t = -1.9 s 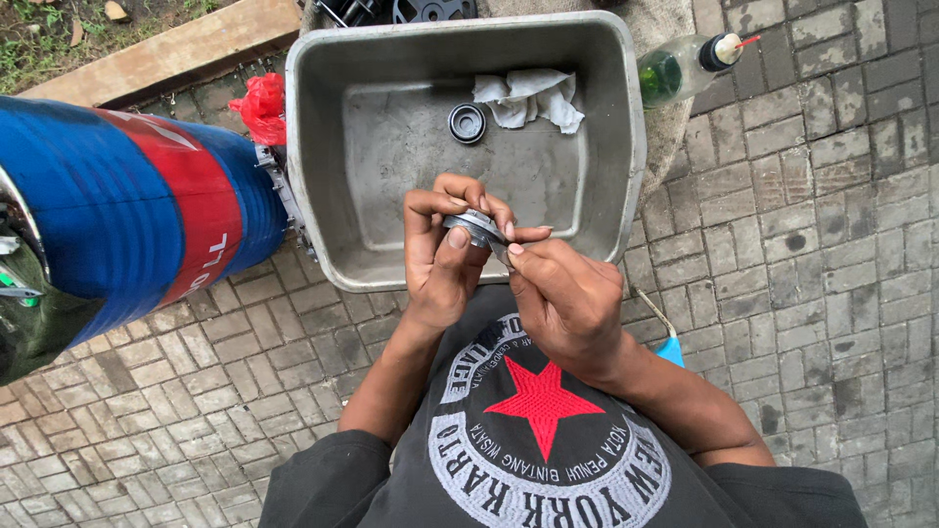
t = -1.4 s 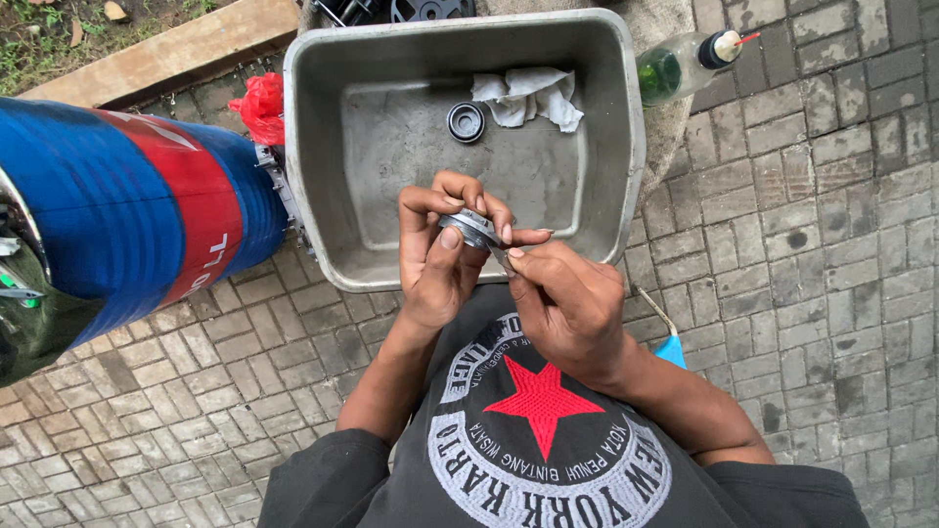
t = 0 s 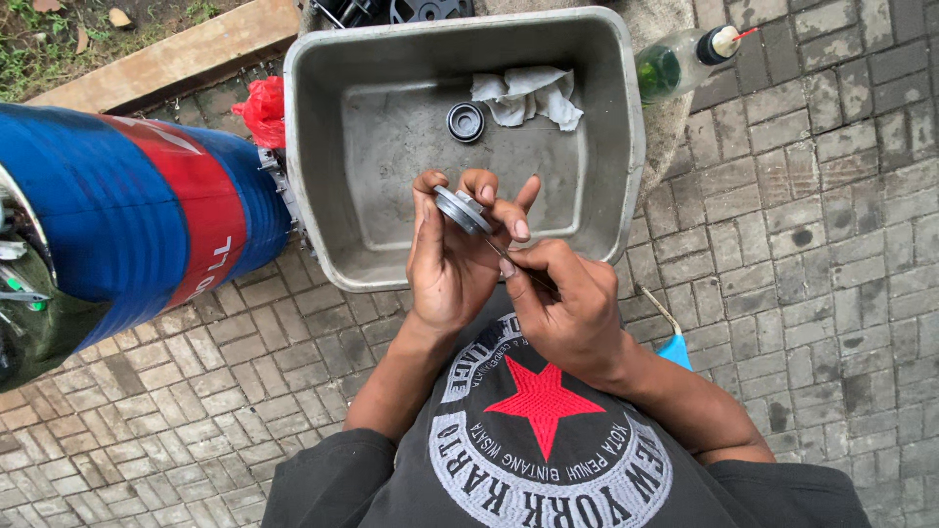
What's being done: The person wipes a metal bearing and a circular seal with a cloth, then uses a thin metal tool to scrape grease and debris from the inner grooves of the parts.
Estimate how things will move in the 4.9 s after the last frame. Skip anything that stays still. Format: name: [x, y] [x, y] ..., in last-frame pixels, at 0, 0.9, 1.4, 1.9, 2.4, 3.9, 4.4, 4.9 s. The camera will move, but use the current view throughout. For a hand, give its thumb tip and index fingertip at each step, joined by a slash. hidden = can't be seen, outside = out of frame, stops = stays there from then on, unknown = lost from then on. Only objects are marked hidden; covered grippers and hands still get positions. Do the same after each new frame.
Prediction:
thin flat metal blade: [497, 249] [504, 253] [502, 252] [501, 251] [502, 247] [518, 269] stops
left hand: [427, 204]/[442, 177] [437, 213]/[449, 191] [439, 213]/[450, 189] [437, 208]/[450, 183] [442, 200]/[457, 178] stops

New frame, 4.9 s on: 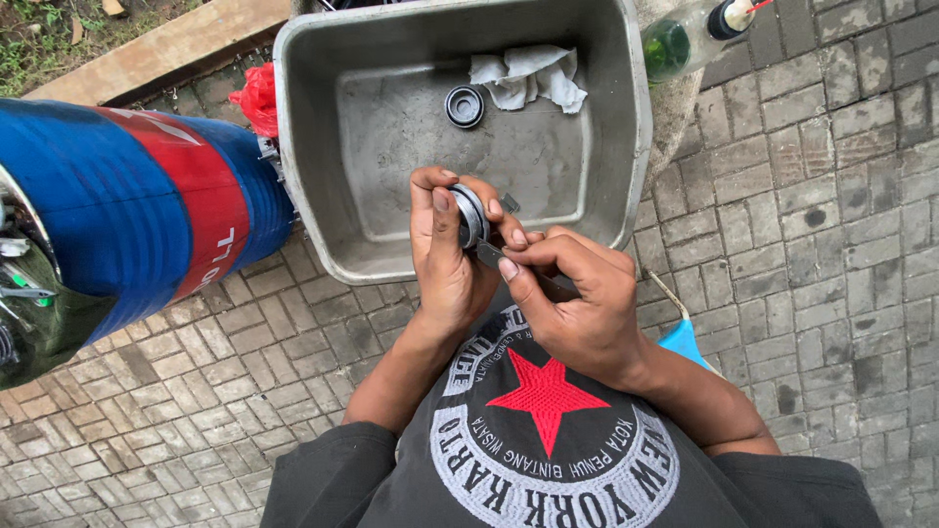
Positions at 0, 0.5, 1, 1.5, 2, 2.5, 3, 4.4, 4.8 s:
round grey seal: [467, 217] [466, 222] [467, 222] [469, 225] [470, 227] [469, 230] [467, 232] [483, 273] [516, 301]
thin flat metal blade: [518, 267] [515, 273] [516, 271] [521, 270] [523, 272] [524, 273] [525, 274] [560, 291] [568, 312]
left hand: [437, 190]/[450, 179] [439, 197]/[451, 182] [439, 194]/[452, 182] [446, 199]/[455, 186] [448, 202]/[457, 189] [450, 204]/[456, 189] [455, 213]/[457, 195] [475, 260]/[474, 245] [508, 292]/[499, 283]
right hand: [509, 253]/[510, 264] [508, 263]/[509, 274] [507, 258]/[509, 271] [512, 256]/[514, 268] [513, 258]/[518, 269] [513, 260]/[519, 269] [516, 262]/[520, 272] [555, 289]/[546, 289] [569, 314]/[563, 311]

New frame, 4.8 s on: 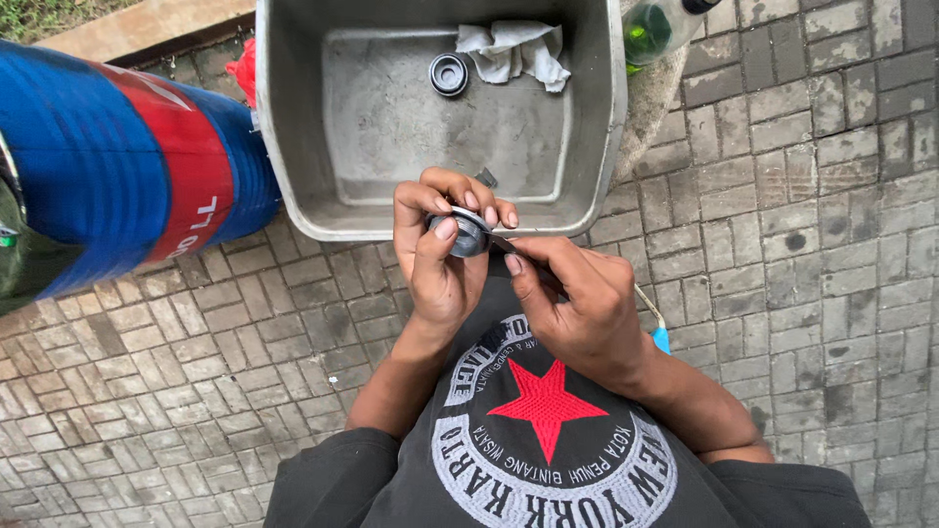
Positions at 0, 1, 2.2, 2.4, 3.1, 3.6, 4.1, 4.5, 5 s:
round grey seal: [462, 232] [444, 206] [379, 139] [382, 143] [373, 137] [371, 140] [361, 134] [373, 146] [384, 150]
thin flat metal blade: [516, 254] [497, 231] [416, 174] [411, 167] [426, 170] [435, 195] [438, 184] [464, 171] [454, 176]
left hand: [453, 219]/[447, 212] [433, 190]/[430, 188] [330, 107]/[382, 128] [342, 111]/[388, 134] [337, 111]/[383, 118] [347, 128]/[401, 120] [323, 106]/[380, 107] [331, 112]/[388, 116] [359, 121]/[401, 124]
right hand: [518, 256]/[512, 253] [492, 229]/[490, 231] [420, 175]/[415, 165] [410, 169]/[409, 159] [408, 181]/[408, 152] [441, 208]/[407, 165] [423, 195]/[404, 158] [465, 172]/[448, 162] [428, 182]/[431, 184]

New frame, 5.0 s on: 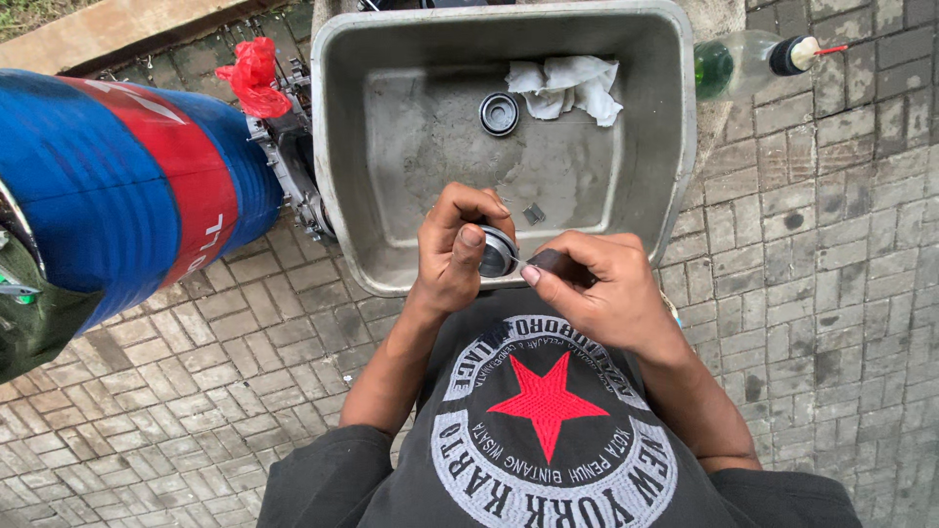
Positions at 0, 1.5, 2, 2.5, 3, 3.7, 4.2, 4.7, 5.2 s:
round grey seal: [494, 252] [524, 289] [531, 298] [524, 282] [517, 238] [505, 230] [506, 229] [508, 231] [512, 239]
thin flat metal blade: [556, 265] [586, 247] [662, 202] [562, 269] [590, 252] [568, 266] [560, 262] [559, 258] [553, 246]
left hand: [474, 230]/[503, 218] [550, 299]/[551, 236] [554, 310]/[567, 243] [543, 298]/[557, 230] [550, 262]/[534, 217] [538, 252]/[502, 192] [534, 248]/[496, 189] [539, 251]/[504, 191] [538, 257]/[508, 202]
right hand: [528, 272]/[531, 272] [551, 253]/[556, 257] [609, 202]/[616, 208] [531, 298]/[540, 279] [551, 248]/[553, 244] [558, 269]/[543, 243] [553, 263]/[536, 238] [556, 261]/[539, 235] [558, 260]/[543, 227]

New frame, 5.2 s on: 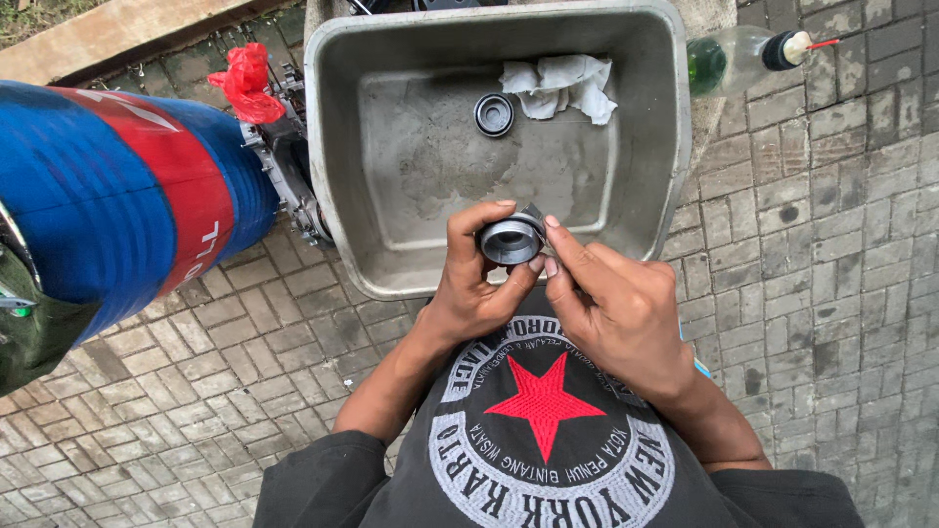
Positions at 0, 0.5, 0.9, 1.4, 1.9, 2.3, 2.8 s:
round grey seal: [511, 241] [509, 245] [507, 257] [509, 262] [506, 250] [506, 247] [505, 241]
thin flat metal blade: [552, 246] [551, 248] [558, 260] [566, 274] [556, 261] [557, 260] [552, 247]
left hand: [536, 257]/[505, 204] [533, 258]/[512, 203] [528, 273]/[518, 223] [519, 280]/[523, 236] [525, 270]/[513, 216] [529, 271]/[506, 214] [524, 267]/[502, 204]
right hand: [557, 260]/[541, 228] [552, 259]/[538, 238] [552, 265]/[536, 250] [553, 271]/[539, 261] [550, 272]/[540, 249] [546, 270]/[544, 247] [551, 260]/[552, 235]

